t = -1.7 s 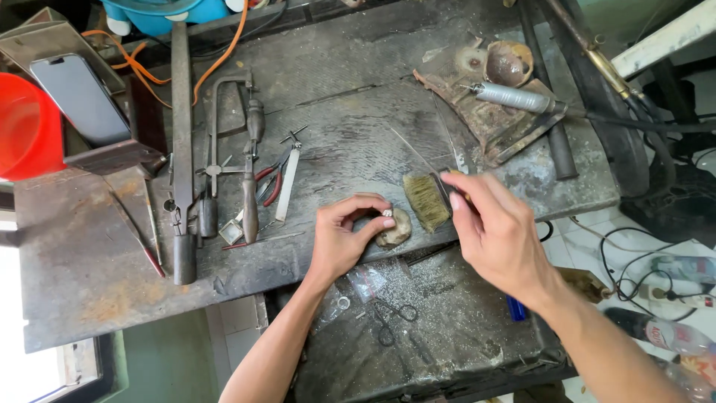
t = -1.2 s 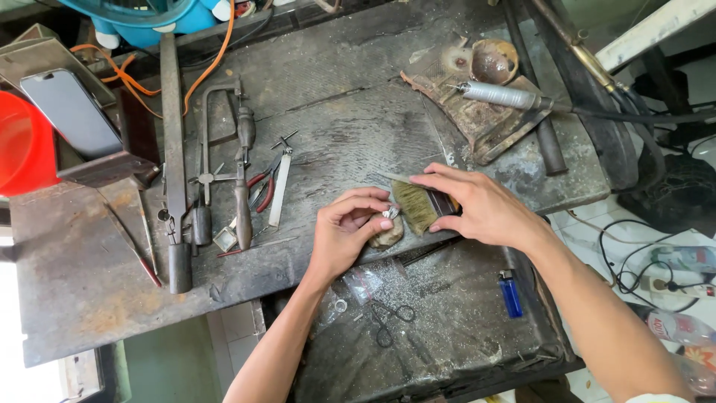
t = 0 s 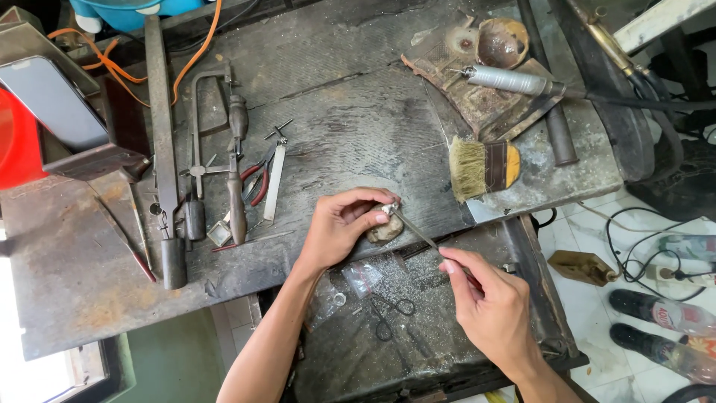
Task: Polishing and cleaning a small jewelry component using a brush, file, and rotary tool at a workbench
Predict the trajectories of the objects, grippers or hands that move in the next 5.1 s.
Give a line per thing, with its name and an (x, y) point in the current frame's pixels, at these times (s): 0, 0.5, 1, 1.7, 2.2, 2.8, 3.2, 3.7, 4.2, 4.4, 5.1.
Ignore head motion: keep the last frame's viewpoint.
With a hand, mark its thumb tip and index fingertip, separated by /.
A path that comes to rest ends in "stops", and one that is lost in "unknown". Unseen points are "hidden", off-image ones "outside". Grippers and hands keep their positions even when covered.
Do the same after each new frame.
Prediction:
needle file with red handle: (425, 238) (415, 242) (400, 221) (410, 241) (410, 235) (392, 202) (395, 206) (392, 202) (392, 202) (411, 239) (394, 207)
left hand: (388, 218)/(390, 202) (388, 214)/(381, 174) (389, 214)/(372, 165) (386, 210)/(380, 188) (388, 214)/(380, 194) stops
right hand: (449, 267)/(443, 253) (432, 268)/(424, 252) (419, 252)/(412, 236) (420, 274)/(417, 251) (419, 258)/(417, 239) (406, 229)/(404, 212) (415, 228)/(404, 215) (410, 224)/(401, 213) (412, 224)/(403, 213) (424, 271)/(424, 252) (408, 231)/(408, 215)

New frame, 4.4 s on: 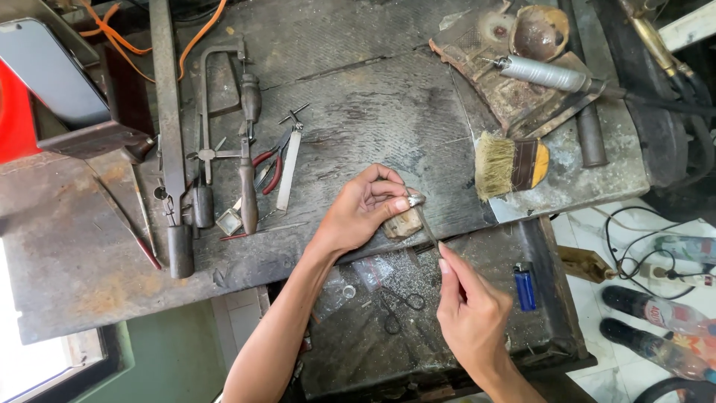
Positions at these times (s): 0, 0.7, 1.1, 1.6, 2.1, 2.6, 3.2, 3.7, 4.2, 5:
needle file with red handle: (431, 234) (416, 200) (435, 220) (426, 215) (415, 206) (413, 201) (434, 232) (435, 232) (440, 237) (422, 217)
left hand: (408, 202)/(401, 188) (408, 204)/(400, 187) (410, 203)/(407, 173) (414, 206)/(413, 169) (413, 207)/(407, 171) (413, 208)/(407, 171) (413, 208)/(407, 173) (410, 203)/(403, 177) (412, 207)/(404, 176) (414, 209)/(406, 183)
right hand: (444, 268)/(445, 249) (430, 226)/(431, 210) (460, 256)/(461, 232) (448, 249)/(444, 231) (436, 226)/(422, 218) (435, 228)/(423, 219) (447, 259)/(434, 243) (451, 261)/(446, 243) (461, 263)/(452, 252) (446, 248)/(436, 237)

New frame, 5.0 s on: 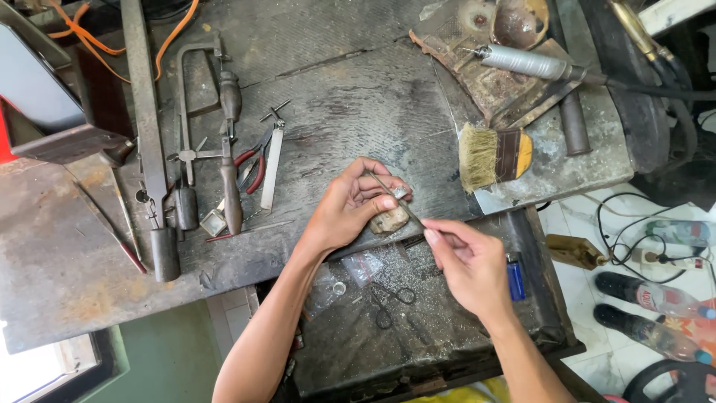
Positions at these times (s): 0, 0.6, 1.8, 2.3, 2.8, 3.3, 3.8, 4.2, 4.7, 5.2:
small silver ring: (401, 191) (397, 193) (396, 193) (395, 194) (398, 193) (398, 193) (398, 193) (400, 193) (399, 193) (376, 188)
needle file with red handle: (407, 210) (423, 229) (399, 203) (403, 206) (410, 210) (408, 203) (406, 200) (396, 188) (399, 188) (415, 189)
left hand: (399, 202)/(390, 177) (394, 202)/(387, 180) (394, 206)/(389, 179) (395, 206)/(390, 179) (396, 205)/(389, 178) (397, 203)/(389, 177) (397, 203)/(388, 177) (397, 204)/(389, 176) (398, 202)/(390, 177) (370, 191)/(372, 186)
right hand: (432, 241)/(421, 230) (440, 252)/(432, 238) (423, 238)/(408, 228) (426, 237)/(413, 229) (439, 234)/(424, 228) (438, 225)/(425, 219) (438, 225)/(426, 220) (427, 207)/(410, 201) (431, 207)/(417, 202) (445, 222)/(432, 206)

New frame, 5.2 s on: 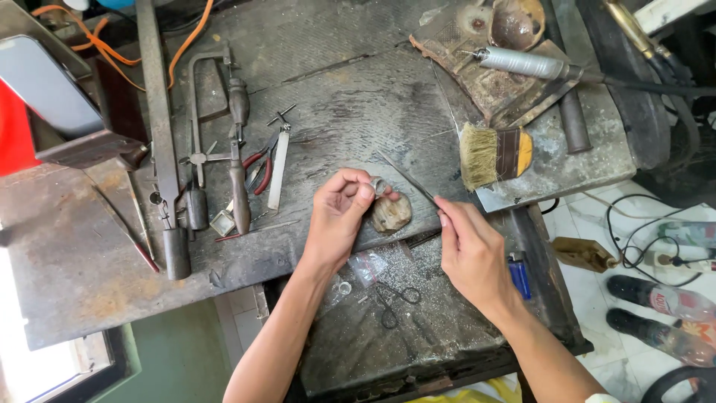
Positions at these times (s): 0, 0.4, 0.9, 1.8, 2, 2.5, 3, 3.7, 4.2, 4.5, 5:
small silver ring: (378, 185) (362, 230) (374, 260) (384, 254) (379, 251) (359, 252) (367, 249) (386, 181) (382, 188) (386, 189) (388, 190)
needle file with red handle: (416, 186) (393, 179) stops
wide brush with short yellow handle: (496, 154) (496, 154) (480, 209) (496, 246) (432, 246) (390, 285) (490, 166) (458, 143) stops
silver rotary tool handpiece: (524, 64) (524, 64) (524, 64) (524, 64) (524, 64) (524, 64) (524, 64) (524, 62) (542, 112) (493, 172) (460, 177)
left hand: (372, 187)/(374, 183) (372, 247)/(372, 226) (377, 261)/(370, 273) (393, 266)/(384, 263) (385, 263)/(351, 262) (348, 246)/(367, 252) (372, 260)/(370, 238) (385, 194)/(384, 176) (388, 198)/(380, 196) (391, 200)/(385, 197) (385, 198)/(390, 186)
right hand: (446, 218)/(433, 202) (484, 166)/(538, 140) (486, 220)/(523, 211) (491, 264)/(547, 237) (444, 255)/(457, 232) (396, 293)/(397, 263) (480, 175)/(533, 139) (512, 75)/(532, 48) (572, 99)/(564, 97) (470, 173)/(522, 162) (454, 177)/(474, 158)

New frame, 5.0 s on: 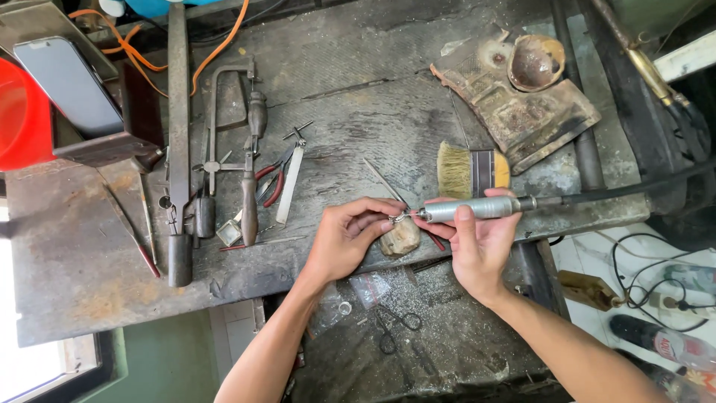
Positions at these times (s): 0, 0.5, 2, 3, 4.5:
small silver ring: (396, 216) (395, 217) (391, 211) (386, 208) (381, 209)
silver rotary tool handpiece: (470, 209) (467, 222) (462, 231) stops
left hand: (393, 224)/(399, 212) (388, 222)/(397, 211) (382, 208)/(391, 200) (374, 202)/(388, 194) (389, 215)/(387, 197)
right hand: (463, 209)/(485, 192) (449, 224)/(482, 213) (445, 233)/(479, 224) (450, 231)/(483, 222) (445, 226)/(481, 215)

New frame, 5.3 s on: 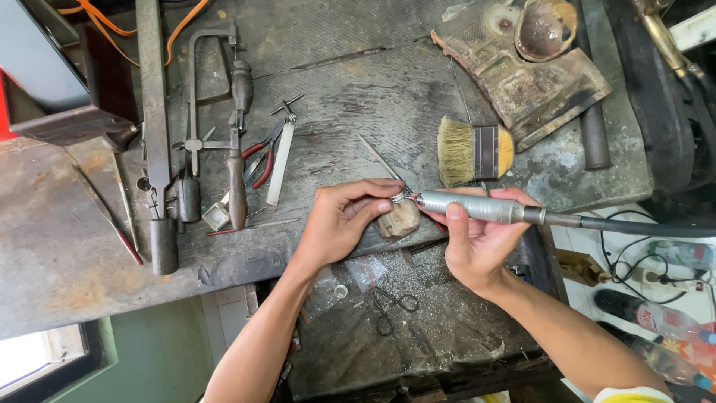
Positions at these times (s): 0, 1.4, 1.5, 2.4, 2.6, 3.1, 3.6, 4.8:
left hand: (393, 205)/(399, 193) (396, 205)/(390, 206) (396, 205)/(390, 206) (396, 205)/(393, 203) stops
right hand: (450, 206)/(488, 195) (430, 200)/(438, 186) (431, 201)/(437, 185) (446, 205)/(455, 191) (435, 202)/(442, 188) (423, 203)/(435, 186) stops

